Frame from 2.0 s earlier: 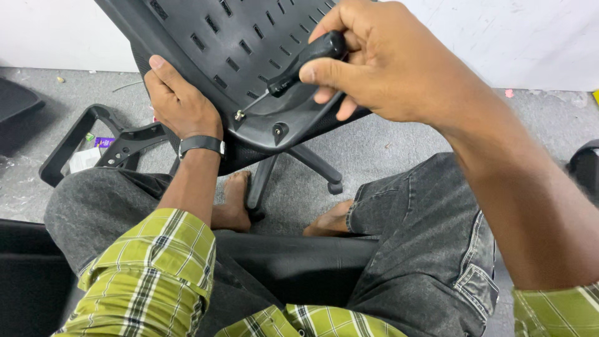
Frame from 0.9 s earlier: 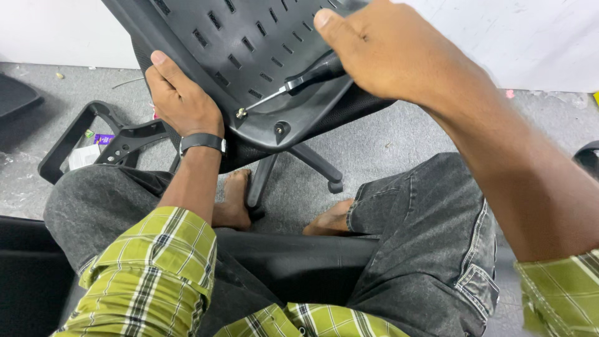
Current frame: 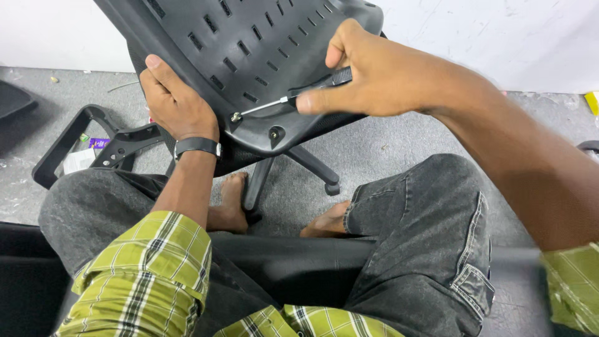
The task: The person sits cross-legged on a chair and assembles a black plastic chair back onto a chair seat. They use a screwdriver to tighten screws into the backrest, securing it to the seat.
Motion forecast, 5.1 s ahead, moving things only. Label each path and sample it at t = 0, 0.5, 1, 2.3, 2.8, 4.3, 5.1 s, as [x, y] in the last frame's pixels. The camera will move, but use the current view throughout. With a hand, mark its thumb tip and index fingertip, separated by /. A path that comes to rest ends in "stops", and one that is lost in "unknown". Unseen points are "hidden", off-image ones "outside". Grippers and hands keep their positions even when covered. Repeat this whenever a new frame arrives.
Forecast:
black-handled screwdriver: [301, 95] [295, 93] [297, 108] [297, 116] [293, 116] [301, 121] [291, 103]
right hand: [314, 103]/[337, 74] [314, 91]/[328, 81] [317, 126]/[327, 97] [308, 123]/[317, 108] [301, 123]/[314, 111] [292, 117]/[311, 134] [299, 119]/[312, 104]

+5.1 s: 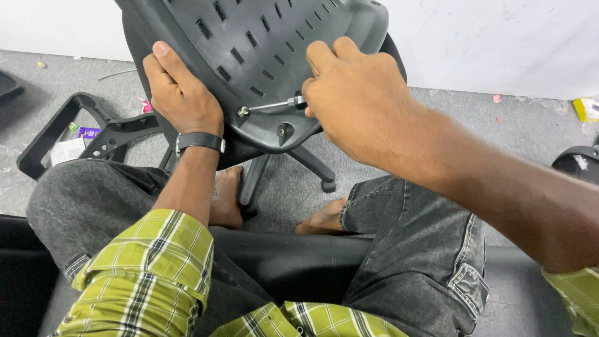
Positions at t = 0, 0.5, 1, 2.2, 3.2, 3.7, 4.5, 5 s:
black-handled screwdriver: [301, 99] [312, 116] [302, 122] [306, 122] [297, 113] [278, 106] [296, 133] [289, 145]
small brass screw: [243, 111] [241, 114] [243, 113] [236, 113] [235, 112] [236, 113] [230, 111] [229, 110]
left hand: [160, 48]/[182, 67] [159, 49]/[180, 69] [160, 50]/[182, 68] [153, 48]/[175, 68] [168, 42]/[177, 65] [169, 42]/[176, 63] [132, 39]/[157, 36] [125, 45]/[173, 51]
right hand: [309, 116]/[322, 101] [303, 102]/[317, 121] [304, 147]/[327, 125] [297, 106]/[307, 124] [293, 122]/[307, 110] [290, 114]/[311, 103] [281, 118]/[291, 136] [277, 126]/[289, 145]

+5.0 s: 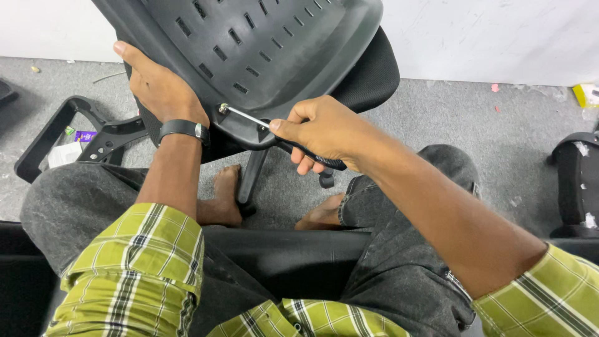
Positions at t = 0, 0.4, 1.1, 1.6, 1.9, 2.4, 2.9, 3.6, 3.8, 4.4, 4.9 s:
black-handled screwdriver: [285, 141] [270, 128] [275, 116] [282, 149] [283, 150] [269, 133] [260, 116] [259, 118] [251, 120] [244, 134] [247, 129]
black slotted plastic chair backrest: [246, 39] [244, 40] [245, 46] [246, 46] [248, 36] [252, 13] outside [262, 6] [262, 9] [264, 11] [267, 12]
small brass screw: [223, 109] [223, 111] [222, 115] [219, 113] [221, 111] [214, 101] [197, 67] [196, 70] [197, 72] stops
left hand: [116, 46]/[166, 51] [111, 45]/[160, 37] [108, 44]/[162, 36] [109, 38]/[163, 40] [113, 39]/[165, 36] [121, 0]/[158, 50] outside outside/[124, 3] outside outside/[130, 0] outside/[129, 0]
right hand: [271, 123]/[285, 141] [268, 126]/[295, 147] [274, 127]/[284, 118] [272, 127]/[265, 155] [276, 128]/[282, 145] [268, 121]/[279, 145] [253, 121]/[268, 133] [256, 133]/[261, 109] [252, 132]/[258, 132] [242, 122]/[247, 144] [248, 143]/[261, 160]

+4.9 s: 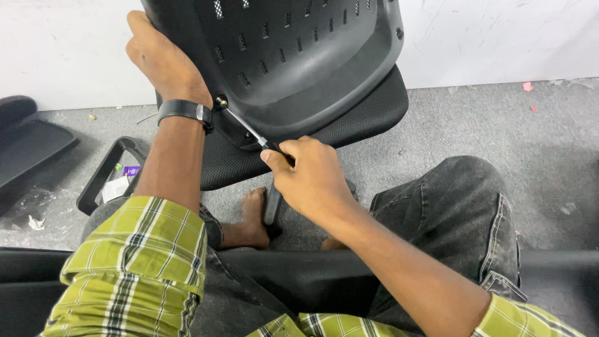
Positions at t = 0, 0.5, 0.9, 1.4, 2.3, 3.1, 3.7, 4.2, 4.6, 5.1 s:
black-handled screwdriver: [270, 147] [261, 162] [263, 159] [267, 156] [272, 148] [274, 148] [278, 148] [260, 147] [262, 150] [272, 150]
black slotted plastic chair backrest: [279, 37] [284, 38] [286, 33] [292, 32] [295, 32] [302, 32] [306, 31] stops
small brass screw: [222, 103] [224, 101] [228, 100] [233, 94] [230, 92] [231, 92] stops
left hand: [139, 17]/[158, 46] [146, 17]/[168, 42] [159, 23]/[198, 27] [174, 48]/[208, 45] [191, 82]/[223, 82] [182, 70]/[223, 81] [186, 70]/[227, 78] [188, 71]/[231, 81] [191, 67]/[231, 77] [188, 72]/[229, 85]
right hand: [272, 160]/[285, 175] [268, 155]/[257, 180] [270, 155]/[260, 178] [273, 154]/[264, 174] [279, 145]/[278, 164] [282, 152]/[274, 173] [271, 161]/[282, 158] [270, 145]/[261, 164] [255, 145]/[261, 158] [262, 151]/[275, 155]

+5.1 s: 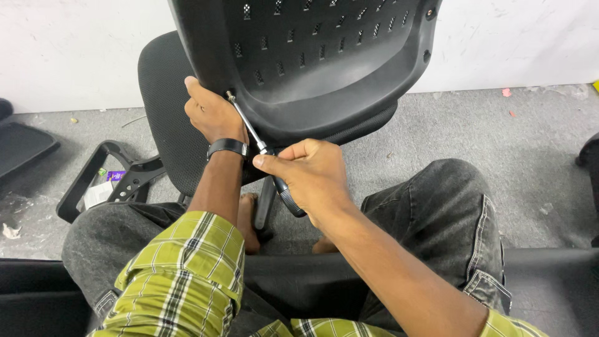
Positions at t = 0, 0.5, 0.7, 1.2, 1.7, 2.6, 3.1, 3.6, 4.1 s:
right hand: [257, 156]/[270, 160] [275, 135]/[261, 165] [250, 166]/[257, 164] [275, 147]/[265, 166] [268, 161]/[280, 155] [277, 142]/[262, 166] [263, 151]/[264, 164] [258, 156]/[266, 161] [256, 159]/[267, 158]

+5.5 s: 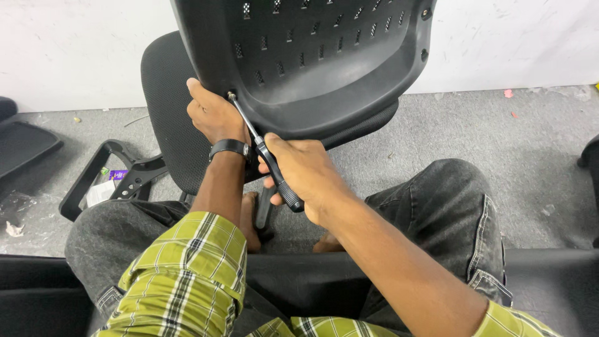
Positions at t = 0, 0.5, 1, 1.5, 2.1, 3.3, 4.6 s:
black-handled screwdriver: [266, 154] [265, 156] [267, 153] [264, 160] [280, 150] [278, 145] [277, 152]
black slotted plastic chair backrest: [301, 37] [301, 39] [303, 38] [300, 39] [299, 40] [297, 43] [305, 53]
right hand: [263, 137]/[259, 162] [264, 144]/[260, 162] [255, 163]/[266, 149] [271, 150]/[263, 157] [272, 163]/[281, 133] [277, 157]/[282, 154] [292, 141]/[277, 163]

